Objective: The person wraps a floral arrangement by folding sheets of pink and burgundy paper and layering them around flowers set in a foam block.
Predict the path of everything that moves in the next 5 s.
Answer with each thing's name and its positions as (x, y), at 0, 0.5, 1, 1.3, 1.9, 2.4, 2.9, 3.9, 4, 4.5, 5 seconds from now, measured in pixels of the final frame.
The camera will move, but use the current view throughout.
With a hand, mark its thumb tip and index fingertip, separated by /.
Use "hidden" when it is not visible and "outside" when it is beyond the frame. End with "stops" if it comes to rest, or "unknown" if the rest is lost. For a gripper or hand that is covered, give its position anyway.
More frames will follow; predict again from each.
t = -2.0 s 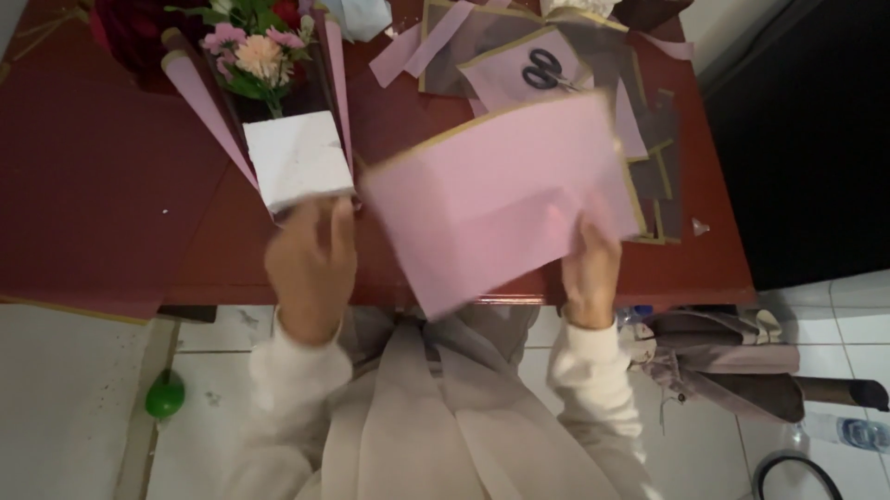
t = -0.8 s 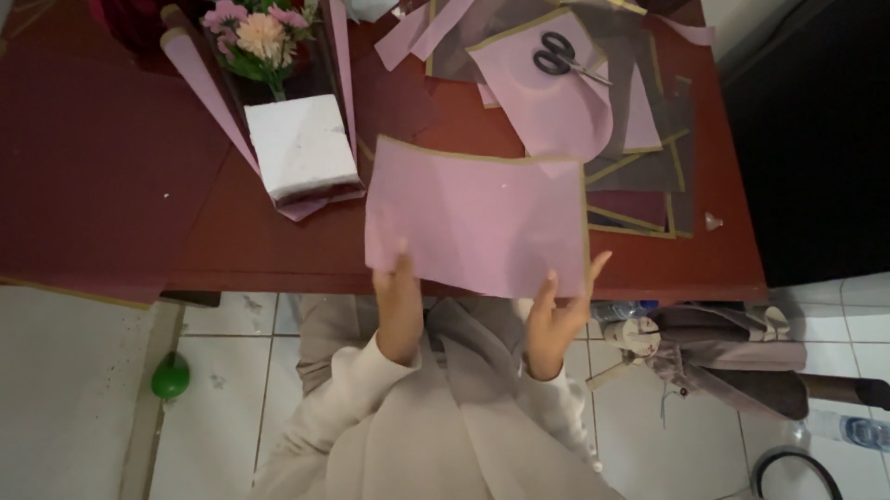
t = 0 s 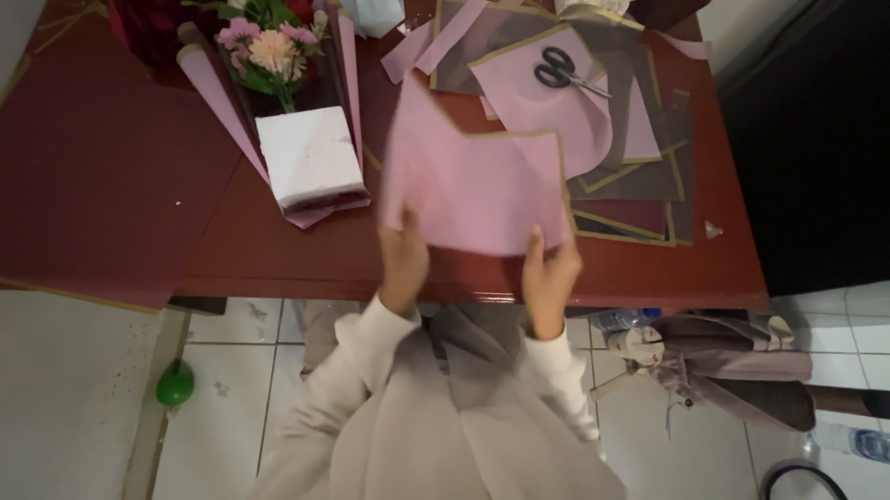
pink wrapping sheet with gold border: (481, 190) (478, 173) (494, 187) (499, 187) (486, 195) (490, 211) (470, 208) (470, 215) stops
left hand: (408, 203)/(399, 174) (418, 191)/(389, 150) (442, 222)/(439, 171) (455, 220)/(466, 178) (463, 228)/(449, 191) (468, 247)/(472, 216) (456, 258)/(469, 217) (454, 264)/(456, 216) (455, 265)/(458, 213) (464, 269)/(461, 217) (460, 271)/(462, 219)
right hand: (540, 230)/(553, 214) (560, 206)/(596, 178) (549, 235)/(587, 198) (539, 231)/(573, 192) (546, 243)/(558, 191) (552, 246)/(549, 212) (484, 250)/(481, 218) (483, 262)/(476, 240) (482, 263)/(473, 240) (485, 264)/(476, 240) (489, 264)/(479, 243)

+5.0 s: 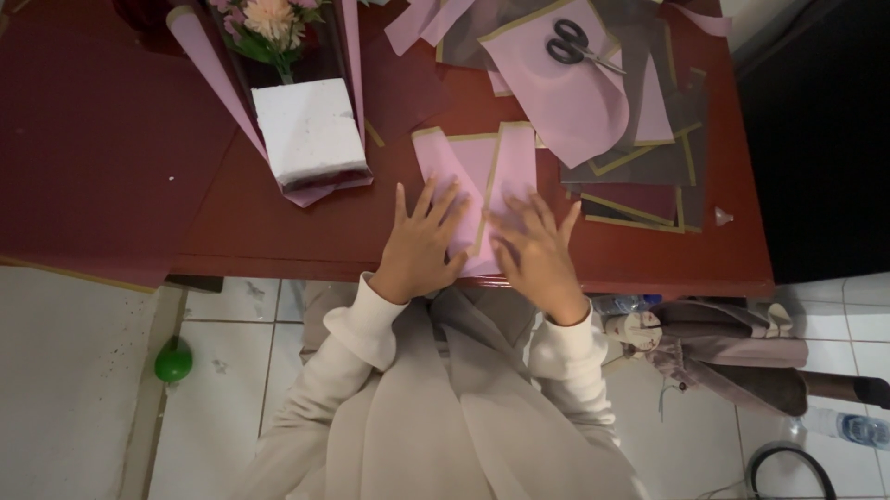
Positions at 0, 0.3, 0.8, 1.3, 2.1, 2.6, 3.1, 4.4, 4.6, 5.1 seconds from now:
left hand: (466, 253)/(469, 199) (462, 252)/(472, 199) (488, 275)/(487, 247) (490, 274)/(485, 248) (481, 269)/(484, 251) stops
right hand: (496, 247)/(486, 224) (495, 248)/(485, 225) (502, 241)/(492, 221) (531, 226)/(515, 206) (527, 151)/(515, 137) (526, 170)/(520, 132) (532, 203)/(520, 135) (536, 265)/(528, 178) (534, 259)/(528, 174) (501, 196)/(524, 131)

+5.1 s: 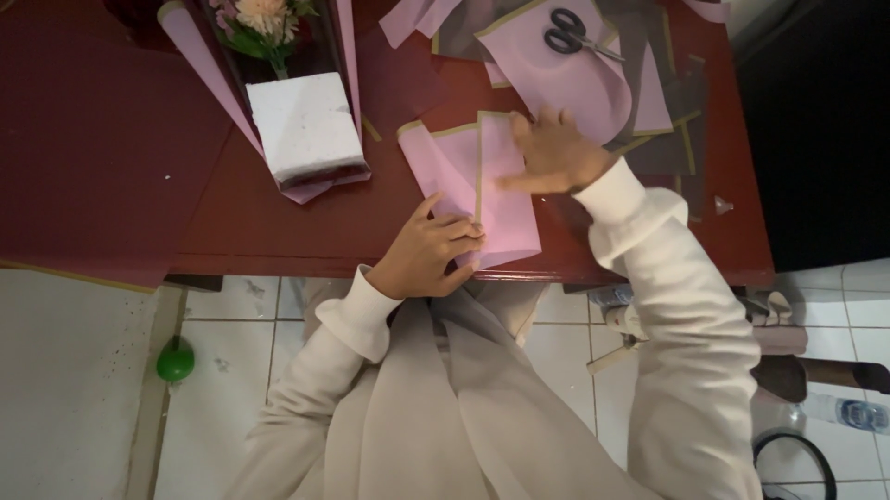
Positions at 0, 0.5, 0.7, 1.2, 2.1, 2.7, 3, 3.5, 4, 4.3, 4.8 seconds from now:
left hand: (479, 266)/(481, 249) (476, 259)/(481, 247) (483, 264)/(482, 247) (486, 282)/(479, 249) (488, 290)/(482, 248) (481, 306)/(463, 262) (483, 307)/(473, 254) (485, 308)/(490, 245) stops
right hand: (497, 190)/(519, 124) (511, 147)/(519, 129) (519, 173)/(526, 135) (529, 184)/(532, 91) (534, 260)/(518, 193) (432, 243)/(425, 235) (422, 229)/(423, 223) (424, 195)/(396, 177) (405, 179)/(390, 164) (402, 192)/(394, 164) (425, 196)/(411, 170)

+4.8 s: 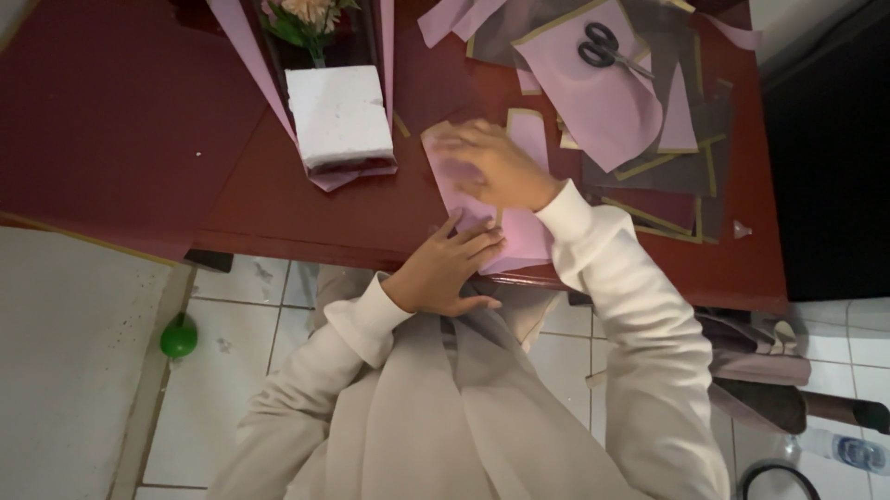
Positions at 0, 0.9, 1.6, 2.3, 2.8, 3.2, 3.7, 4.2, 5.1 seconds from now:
pink wrapping sheet with gold border: (496, 194) (495, 192) (492, 194) (493, 201) (499, 217) (537, 159) (435, 119) (330, 64) (320, 70)
left hand: (498, 306)/(508, 244) (453, 221)/(454, 210) (467, 261)/(452, 217) (491, 287)/(494, 251) (475, 277)/(466, 246) (514, 281)/(481, 224) (429, 194)/(406, 165) (310, 124)/(234, 80) (291, 109)/(282, 94)
right hand: (450, 190)/(439, 163) (462, 201)/(440, 179) (504, 209)/(499, 193) (488, 286)/(492, 243) (505, 282)/(493, 260) (576, 229)/(594, 212) (500, 189)/(507, 164) (392, 128)/(398, 123) (381, 117)/(396, 86)

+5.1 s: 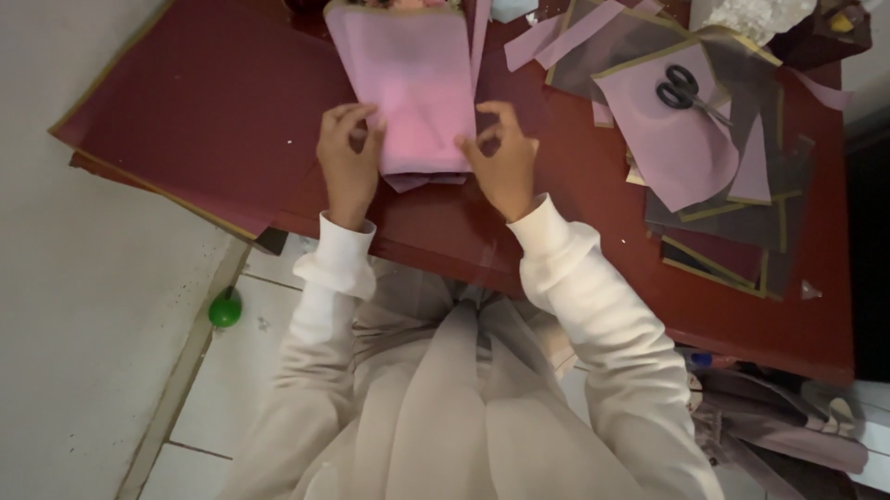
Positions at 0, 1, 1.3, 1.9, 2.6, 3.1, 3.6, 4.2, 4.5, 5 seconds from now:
left hand: (378, 121)/(373, 106) (422, 166)/(422, 128) (421, 164)/(421, 124) (410, 166)/(415, 124) (406, 161)/(411, 133) (412, 167)/(411, 130) (400, 164)/(397, 128) (393, 166)/(386, 145) (389, 165)/(389, 146) (381, 157)/(389, 146)
right hand: (459, 139)/(479, 112) (458, 152)/(461, 140) (454, 155)/(446, 134) (456, 166)/(444, 135) stops

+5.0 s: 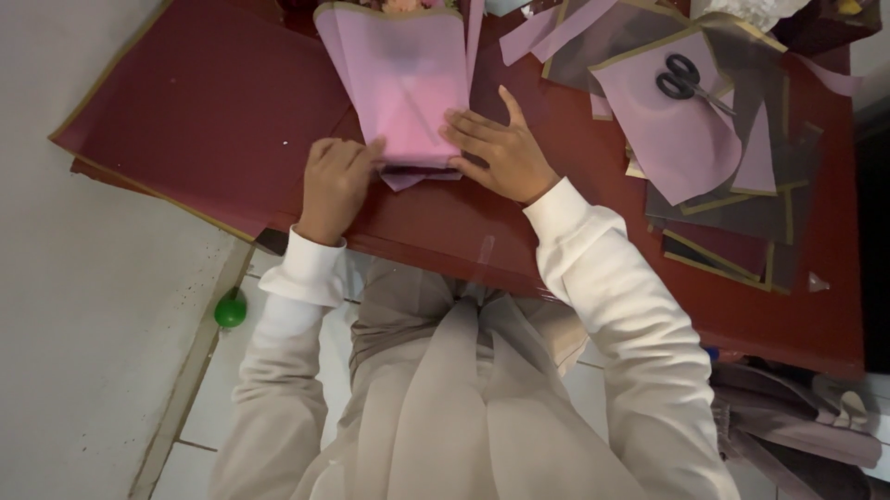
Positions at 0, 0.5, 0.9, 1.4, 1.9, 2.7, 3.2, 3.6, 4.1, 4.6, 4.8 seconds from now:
left hand: (376, 152)/(383, 140) (368, 145)/(382, 142) (385, 151)/(386, 141) (390, 151)/(380, 142) (380, 136)/(347, 102) (375, 137)/(371, 120) (385, 143)/(381, 104) (382, 119)/(362, 84) (371, 99)/(362, 101) (363, 99)/(364, 111) (358, 98)/(363, 112)
right hand: (447, 158)/(438, 127) (449, 154)/(439, 129) (447, 157)/(440, 132) (451, 153)/(444, 129) (471, 134)/(482, 110) (464, 137)/(466, 115) (455, 143)/(466, 107) (462, 125)/(471, 94) (467, 86)/(466, 102) stops

